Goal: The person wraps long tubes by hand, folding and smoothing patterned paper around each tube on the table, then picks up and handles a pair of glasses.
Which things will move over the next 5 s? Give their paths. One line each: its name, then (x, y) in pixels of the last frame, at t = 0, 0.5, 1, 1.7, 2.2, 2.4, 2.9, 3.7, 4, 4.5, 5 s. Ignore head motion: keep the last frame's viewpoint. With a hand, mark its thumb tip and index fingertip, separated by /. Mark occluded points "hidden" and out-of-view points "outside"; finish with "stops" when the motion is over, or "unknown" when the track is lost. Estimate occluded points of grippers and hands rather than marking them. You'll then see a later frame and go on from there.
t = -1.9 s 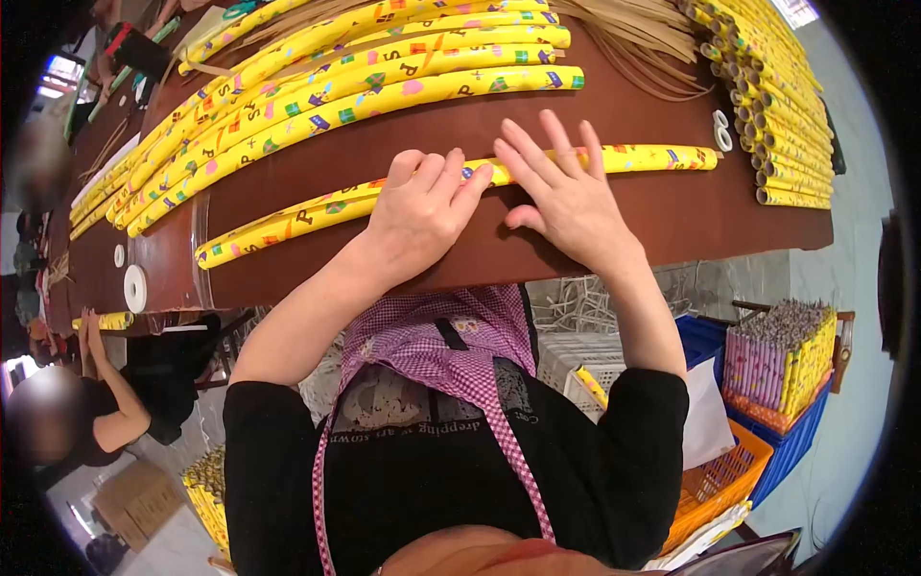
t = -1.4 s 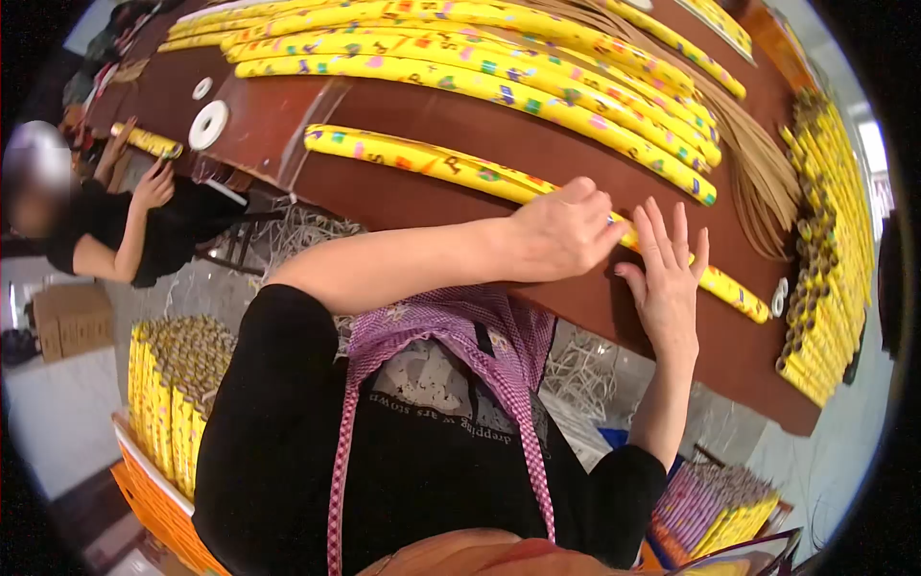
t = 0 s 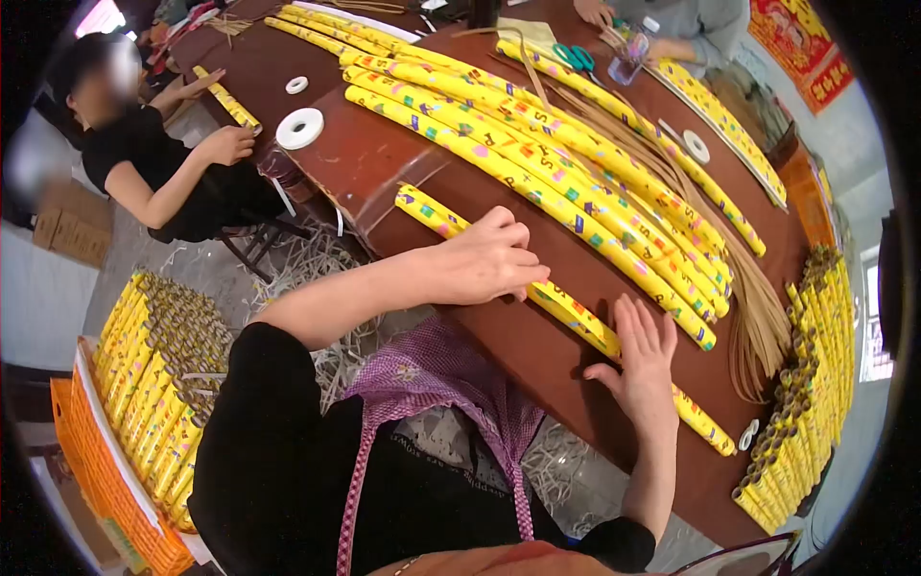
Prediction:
long tube in yellow patterned wrapping paper: (580, 318) (587, 305) (584, 303) (575, 296) (558, 288) (557, 288) (563, 289) (553, 283) (559, 285) (557, 283) (562, 289)
left hand: (522, 293)/(536, 278) (533, 282)/(541, 266) (531, 278)/(557, 261) (526, 278)/(556, 265) (520, 274)/(547, 262) (510, 282)/(541, 260) (476, 316)/(503, 263) (455, 299)/(468, 232) (431, 262)/(432, 213) (435, 191)/(416, 148) (418, 178)/(409, 143)
right hand: (592, 373)/(625, 302) (594, 339)/(603, 287) (592, 340)/(589, 295) (584, 348)/(577, 301) (567, 311)/(558, 265) stops

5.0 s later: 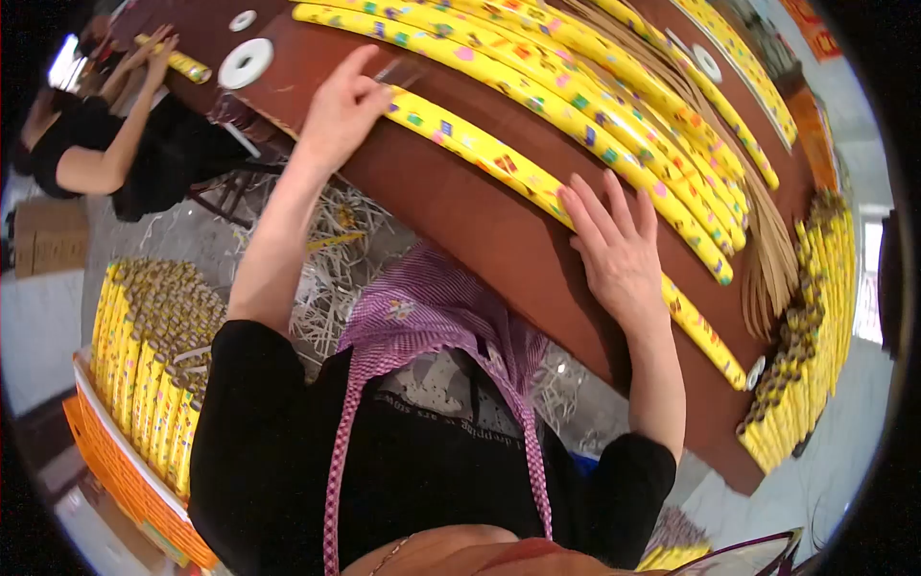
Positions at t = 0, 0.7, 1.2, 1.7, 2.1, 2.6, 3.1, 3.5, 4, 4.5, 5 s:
long tube in yellow patterned wrapping paper: (576, 213) (588, 212) (616, 246) (627, 252) (629, 254) (631, 256) (621, 248) (655, 271) (650, 266) (649, 261) (661, 275)
left hand: (390, 91)/(375, 53) (390, 89)/(379, 51) (384, 87)/(378, 47) (380, 85)/(375, 47) (379, 85)/(379, 44) (382, 78)/(383, 39) (389, 68)/(394, 39) (615, 257)/(662, 244) (615, 251)/(646, 239) (618, 251)/(645, 239) (616, 247)/(647, 254)
right hand: (581, 240)/(566, 189) (524, 230)/(519, 164) (528, 296)/(553, 228) (636, 307)/(669, 270) (654, 294)/(661, 277) (659, 301)/(676, 281) unknown

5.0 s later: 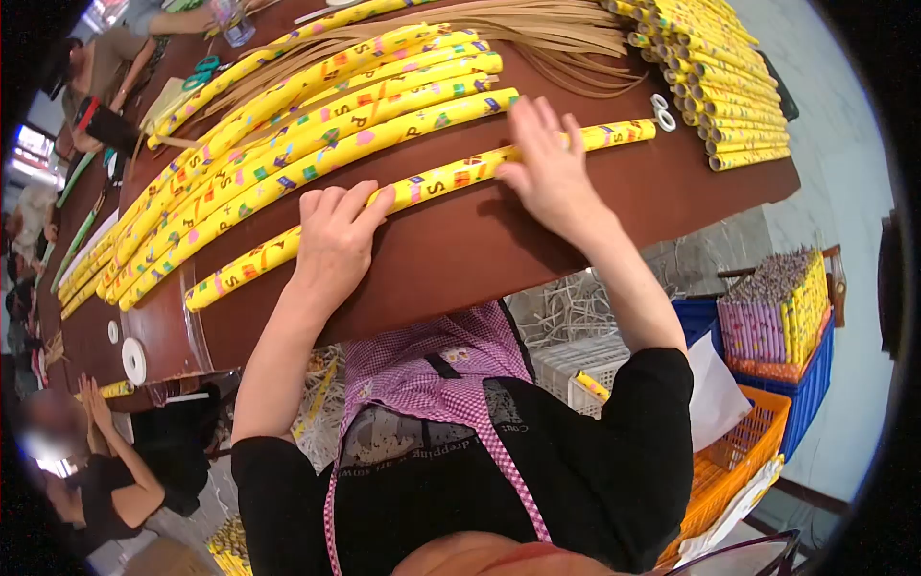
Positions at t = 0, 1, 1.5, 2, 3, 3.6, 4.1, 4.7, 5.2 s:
long tube in yellow patterned wrapping paper: (429, 184) (472, 174) (472, 176) (474, 174) (352, 207) (344, 216) (336, 219) (340, 218) (337, 227)
left hand: (370, 219)/(390, 193) (371, 220)/(390, 193) (373, 221)/(390, 196) (373, 219)/(389, 193) (377, 226)/(377, 196) (244, 271)/(220, 232) (236, 284)/(227, 263) (221, 293)/(213, 278) (193, 281)/(173, 271)
right hand: (500, 165)/(515, 107) (584, 173)/(597, 128) (589, 177)/(590, 139) (581, 183)/(599, 132) (485, 192)/(463, 140) (481, 178)/(455, 151) (488, 175)/(456, 151) (487, 178)/(457, 152) (492, 187)/(459, 160)

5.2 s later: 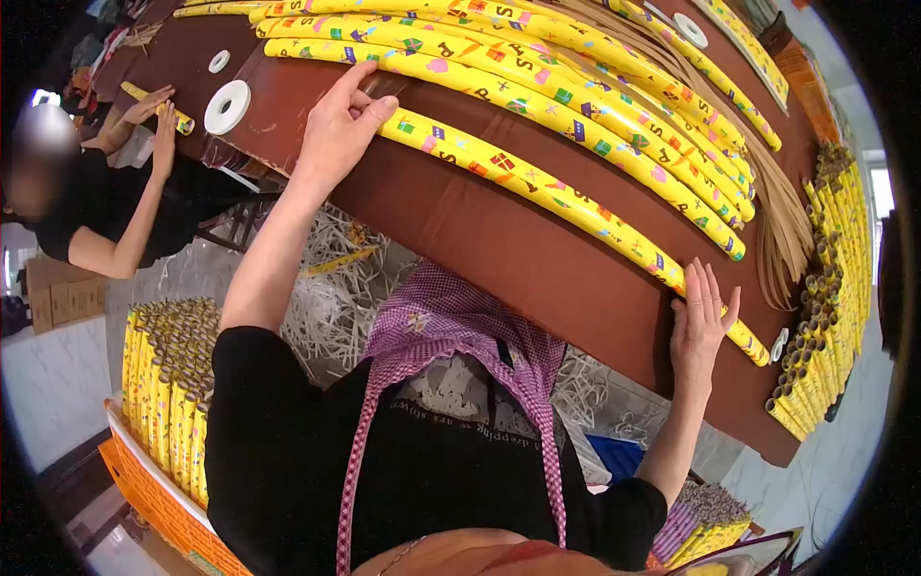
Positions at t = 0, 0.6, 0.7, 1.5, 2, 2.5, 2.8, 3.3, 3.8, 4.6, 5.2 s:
long tube in yellow patterned wrapping paper: (590, 217) (567, 198) (564, 196) (562, 194) (562, 197) (560, 196) (559, 196) (562, 191) (567, 196) (616, 231) (624, 239)
left hand: (393, 102)/(373, 70) (396, 104)/(365, 67) (396, 105)/(364, 68) (394, 104)/(368, 67) (371, 101)/(357, 66) (352, 151)/(342, 133) (405, 146)/(407, 116) (354, 129)/(346, 106) (384, 111)/(369, 77) (382, 105)/(365, 67) (377, 103)/(363, 68)
right hand: (684, 300)/(691, 265) (521, 194)/(503, 133) (496, 189)/(470, 132) (492, 185)/(463, 152) (493, 177)/(485, 157) unknown

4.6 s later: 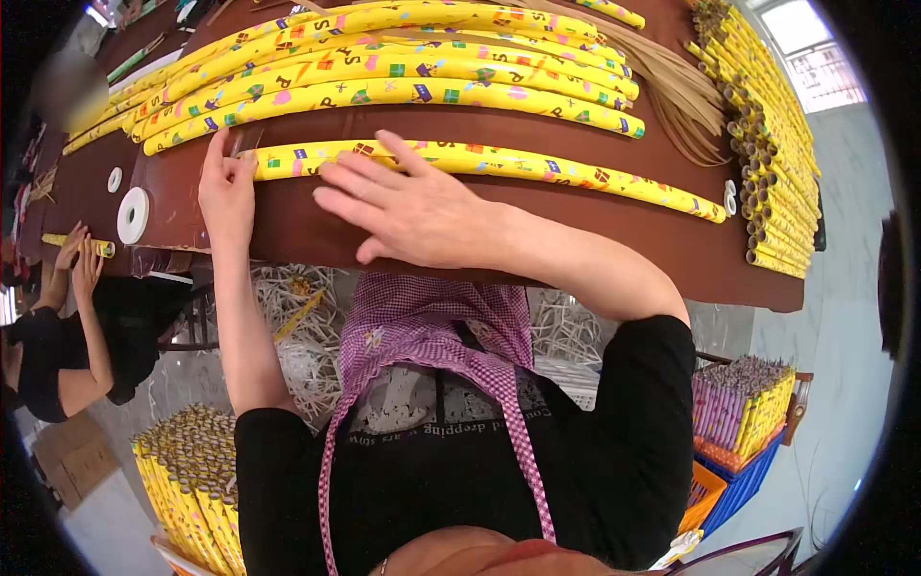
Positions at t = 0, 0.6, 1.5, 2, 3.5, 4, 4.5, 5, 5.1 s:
long tube in yellow patterned wrapping paper: (497, 161) (506, 164) (531, 169) (556, 172) (476, 158) (468, 157) (462, 153) (413, 141) (376, 138)
left hand: (251, 153)/(226, 129) (246, 154)/(225, 130) (241, 153)/(223, 130) (233, 152)/(223, 128) (243, 156)/(231, 131) (338, 171)/(339, 152) (313, 179)/(305, 145) (238, 173)/(230, 144) (211, 174)/(204, 146)
right hand: (364, 254)/(328, 189) (576, 180)/(572, 149) (609, 194)/(618, 172) (623, 196)/(619, 183) (653, 197)/(653, 174) (650, 197)/(653, 176) (651, 195)/(653, 171) (624, 178)/(624, 149) (592, 165)/(590, 137)

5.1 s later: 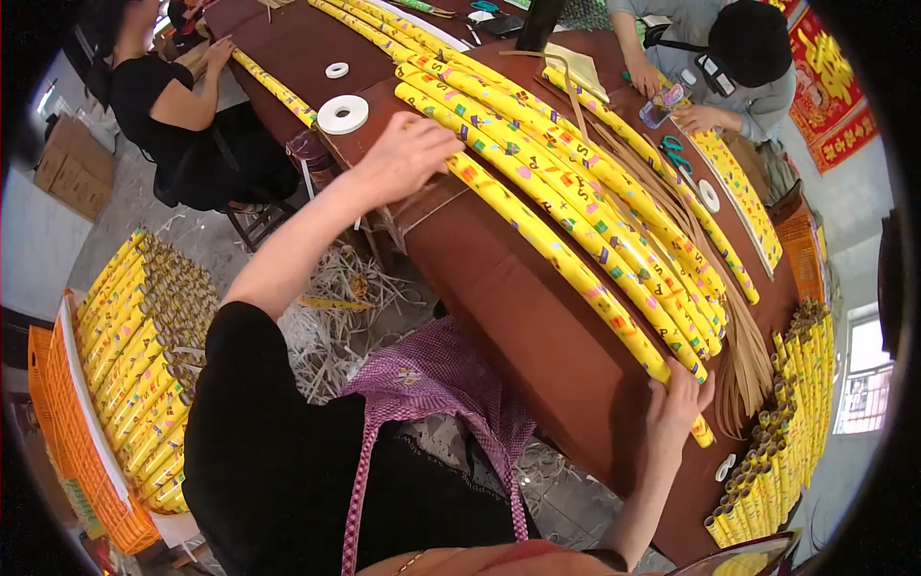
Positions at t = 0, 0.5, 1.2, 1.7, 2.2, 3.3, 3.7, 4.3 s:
long tube in yellow patterned wrapping paper: (566, 262) (533, 205) (530, 206) (553, 228) (553, 229) (575, 255) (581, 261) (589, 264)
left hand: (441, 166)/(459, 146) (395, 117)/(408, 99) (417, 129)/(429, 117) (419, 129)/(428, 115) (422, 132)/(429, 115) (413, 125)/(420, 109) (409, 123)/(417, 108) (415, 129)/(430, 108)
right hand: (660, 382)/(674, 362) (617, 303)/(625, 280) (615, 303)/(622, 279) (615, 303)/(633, 277) (553, 246)/(560, 207) (575, 328)/(617, 284) (638, 378)/(674, 349) (675, 382)/(692, 369)

